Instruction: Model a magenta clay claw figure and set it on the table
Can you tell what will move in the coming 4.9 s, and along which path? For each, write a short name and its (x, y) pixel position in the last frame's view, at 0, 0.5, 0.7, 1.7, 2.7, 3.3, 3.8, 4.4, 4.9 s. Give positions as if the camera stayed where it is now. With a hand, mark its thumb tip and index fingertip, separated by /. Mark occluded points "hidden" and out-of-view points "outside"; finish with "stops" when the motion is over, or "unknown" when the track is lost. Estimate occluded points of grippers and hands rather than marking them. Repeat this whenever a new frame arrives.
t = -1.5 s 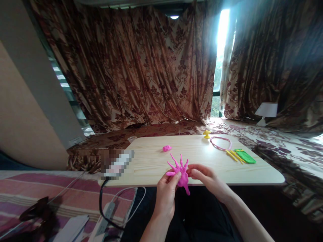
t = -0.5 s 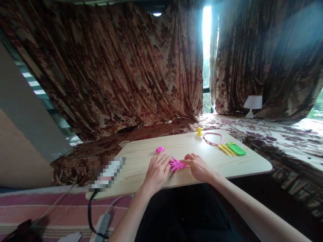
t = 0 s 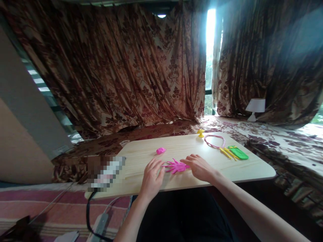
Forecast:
left hand: (164, 169)/(167, 163) (153, 172)/(157, 170) (152, 173)/(155, 171) (163, 165)/(162, 161) (161, 165)/(161, 161) (151, 167)/(152, 162) (150, 169)/(151, 162) (150, 169)/(152, 164) (161, 165)/(161, 162)
right hand: (192, 167)/(182, 165) (190, 166)/(181, 169) (197, 164)/(187, 163) (198, 167)/(193, 164) (193, 172)/(190, 156) (178, 200)/(165, 176) (175, 204)/(159, 184) (179, 198)/(165, 182) (191, 169)/(188, 164)

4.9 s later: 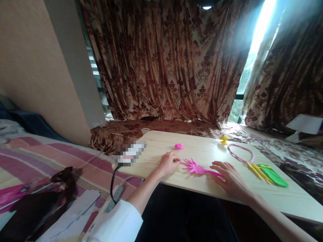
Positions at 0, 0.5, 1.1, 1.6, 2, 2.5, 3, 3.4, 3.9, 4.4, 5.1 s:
magenta clay claw figure: (197, 169) (197, 169) (197, 169) (197, 169) (197, 169) (197, 169) (197, 169) (198, 169) (204, 160) (199, 172) (204, 182)
left hand: (180, 160)/(180, 157) (181, 160)/(181, 156) (183, 161)/(184, 156) (182, 161)/(182, 156) (181, 161)/(181, 156) (176, 147)/(175, 144) unknown
right hand: (214, 175)/(210, 168) (215, 174)/(210, 167) (215, 174)/(210, 168) (213, 171)/(209, 165) (182, 161)/(184, 157) (183, 159)/(184, 156) (211, 164)/(207, 162) (207, 171)/(205, 170) (211, 166)/(206, 162) (206, 178)/(201, 175) (212, 178)/(206, 173)

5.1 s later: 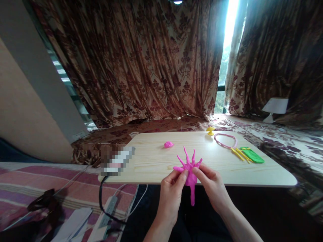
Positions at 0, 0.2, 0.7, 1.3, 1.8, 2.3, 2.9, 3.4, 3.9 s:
magenta clay claw figure: (190, 175) (191, 175) (191, 176) (194, 177) (197, 174) (198, 175) (199, 171) stops
left hand: (187, 173)/(190, 167) (187, 173)/(189, 167) (186, 173)/(189, 166) (188, 175)/(189, 169) (184, 172)/(187, 167) (186, 172)/(190, 168) (194, 178)/(195, 175) (192, 178)/(194, 175) (195, 178)/(195, 174)
right hand: (194, 170)/(189, 167) (195, 169)/(190, 166) (197, 168)/(192, 168) (194, 171)/(190, 169) (195, 171)/(193, 168) (195, 170)/(194, 167) (197, 169)/(196, 166) stops

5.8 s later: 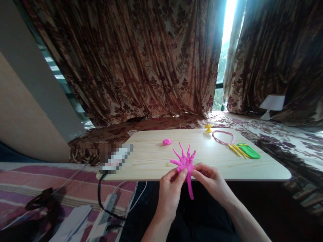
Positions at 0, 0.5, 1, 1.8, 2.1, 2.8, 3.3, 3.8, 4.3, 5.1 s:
magenta clay claw figure: (186, 167) (186, 167) (186, 167) (184, 166) (183, 166) (181, 164) (191, 162) (189, 162) (190, 165) (191, 173)
left hand: (186, 171)/(187, 164) (186, 171)/(188, 165) (186, 170)/(187, 163) (184, 171)/(186, 168) (183, 170)/(186, 168) (181, 169)/(183, 166) (189, 173)/(190, 171) (185, 170)/(187, 167) (187, 170)/(187, 165) (188, 171)/(190, 168)
right hand: (193, 171)/(189, 172) (196, 168)/(194, 175) (195, 168)/(193, 176) (190, 174)/(187, 176) (189, 177)/(185, 177) (189, 175)/(184, 179) (195, 167)/(189, 166) (193, 168)/(187, 168) (194, 168)/(187, 164) (194, 169)/(188, 168)

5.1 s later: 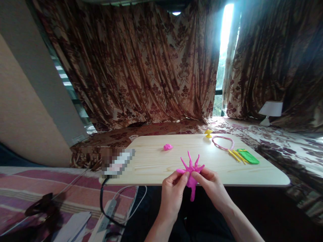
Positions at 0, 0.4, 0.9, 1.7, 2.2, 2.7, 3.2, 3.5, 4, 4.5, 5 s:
left hand: (189, 174)/(191, 172) (188, 175)/(190, 170) (189, 175)/(191, 169) (184, 173)/(185, 168) (185, 173)/(187, 169) (184, 171)/(188, 168) (179, 170)/(186, 167) (182, 176)/(183, 169) (185, 179)/(187, 175) (188, 178)/(184, 170) (186, 176)/(190, 173)

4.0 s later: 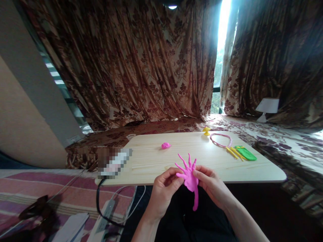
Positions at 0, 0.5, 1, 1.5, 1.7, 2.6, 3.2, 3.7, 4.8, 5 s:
magenta clay claw figure: (190, 179) (190, 178) (188, 177) (186, 181) (187, 183) (189, 185) (179, 164) stops
left hand: (183, 178)/(184, 174) (185, 177)/(181, 169) (183, 176)/(187, 172) (183, 173)/(184, 167) (184, 175)/(185, 168) (187, 175)/(188, 169) (172, 159)/(170, 157) (153, 162)/(153, 157) (149, 166)/(152, 164) (153, 166)/(152, 162)
right hand: (195, 172)/(192, 173) (195, 171)/(192, 171) (193, 172)/(187, 170) (191, 174)/(186, 173) (190, 172)/(185, 169) (191, 170)/(186, 172) (186, 165)/(184, 162) (191, 163)/(183, 158) (199, 163)/(194, 162) (199, 165)/(197, 164)

